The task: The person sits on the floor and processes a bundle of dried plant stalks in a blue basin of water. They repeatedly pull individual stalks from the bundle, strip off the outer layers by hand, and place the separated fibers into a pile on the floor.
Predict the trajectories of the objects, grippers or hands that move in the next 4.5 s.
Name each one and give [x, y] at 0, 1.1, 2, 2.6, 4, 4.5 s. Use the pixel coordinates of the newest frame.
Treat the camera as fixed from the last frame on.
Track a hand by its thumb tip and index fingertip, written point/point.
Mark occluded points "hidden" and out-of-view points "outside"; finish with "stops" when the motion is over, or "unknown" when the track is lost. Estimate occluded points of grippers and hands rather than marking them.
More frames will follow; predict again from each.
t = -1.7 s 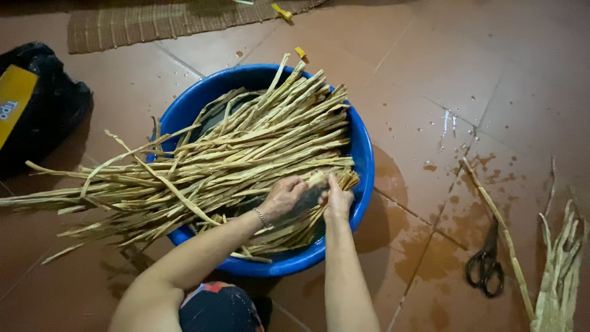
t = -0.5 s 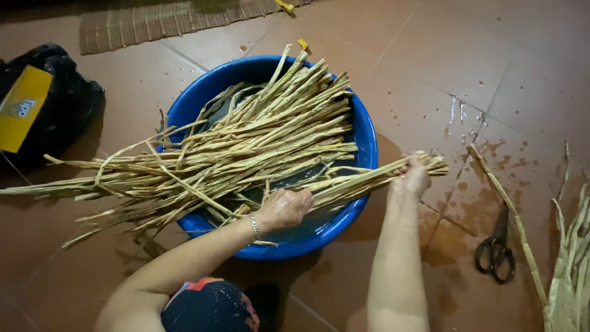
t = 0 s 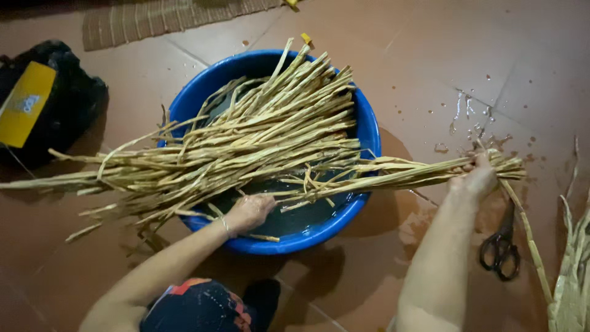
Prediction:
small bunch of dried stalks: [392, 178] [365, 137] [294, 208] [324, 184] [325, 193] [325, 197]
left hand: [274, 202]/[269, 204] [254, 166]/[259, 160] [278, 227]/[289, 216] [330, 198]/[327, 179] [331, 204]/[317, 201] [330, 199]/[317, 197]
right hand: [483, 152]/[484, 147] [530, 54]/[511, 85] [306, 198]/[316, 189] [327, 165]/[328, 158] [335, 194]/[343, 190] [333, 195]/[338, 190]

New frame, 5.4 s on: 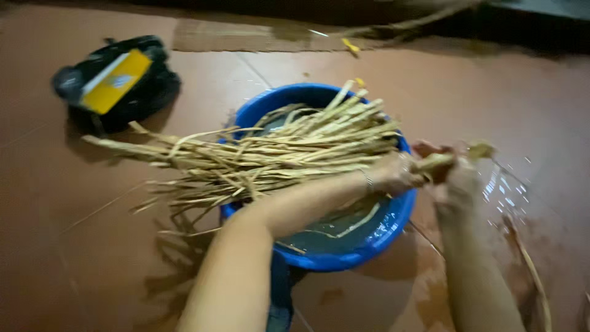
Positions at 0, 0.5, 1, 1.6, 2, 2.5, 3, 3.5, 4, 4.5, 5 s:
small bunch of dried stalks: [410, 172] [412, 200] [424, 202] [430, 199] [433, 205] [433, 195] [419, 181] [427, 191] [452, 199] [474, 210] outside
left hand: [424, 183]/[414, 181] [443, 205]/[425, 207] [456, 212]/[440, 212] [439, 216]/[437, 217] [432, 212]/[419, 216] [421, 212]/[408, 216] [397, 197]/[393, 200] [394, 209]/[381, 212] [377, 211]/[373, 208] [350, 199]/[351, 192] [341, 179]/[334, 175]
right hand: [456, 146]/[438, 148] [498, 153]/[479, 161] [523, 164]/[510, 168] [546, 173]/[516, 172] [548, 167]/[521, 172] [557, 171]/[537, 174] [423, 180]/[430, 157] [428, 189]/[444, 195] [478, 202]/[481, 204] [487, 223]/[492, 220] outside

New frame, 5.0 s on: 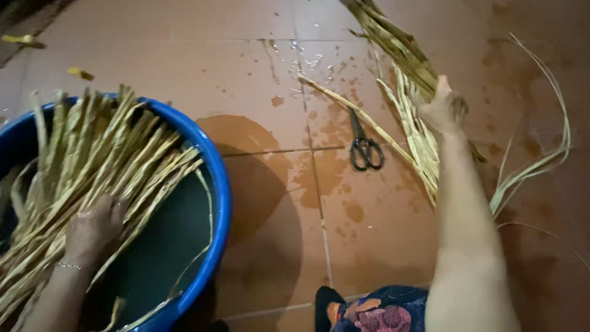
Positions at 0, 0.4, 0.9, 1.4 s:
small bunch of dried stalks: [417, 69] [423, 145] [418, 148] [380, 158]
left hand: [126, 205]/[117, 208] [164, 214]/[156, 213] [172, 216]/[167, 209] [151, 218]/[135, 203]
right hand: [412, 98]/[429, 81] [445, 165]/[447, 155] [426, 170]/[431, 161] [252, 147]/[254, 141]

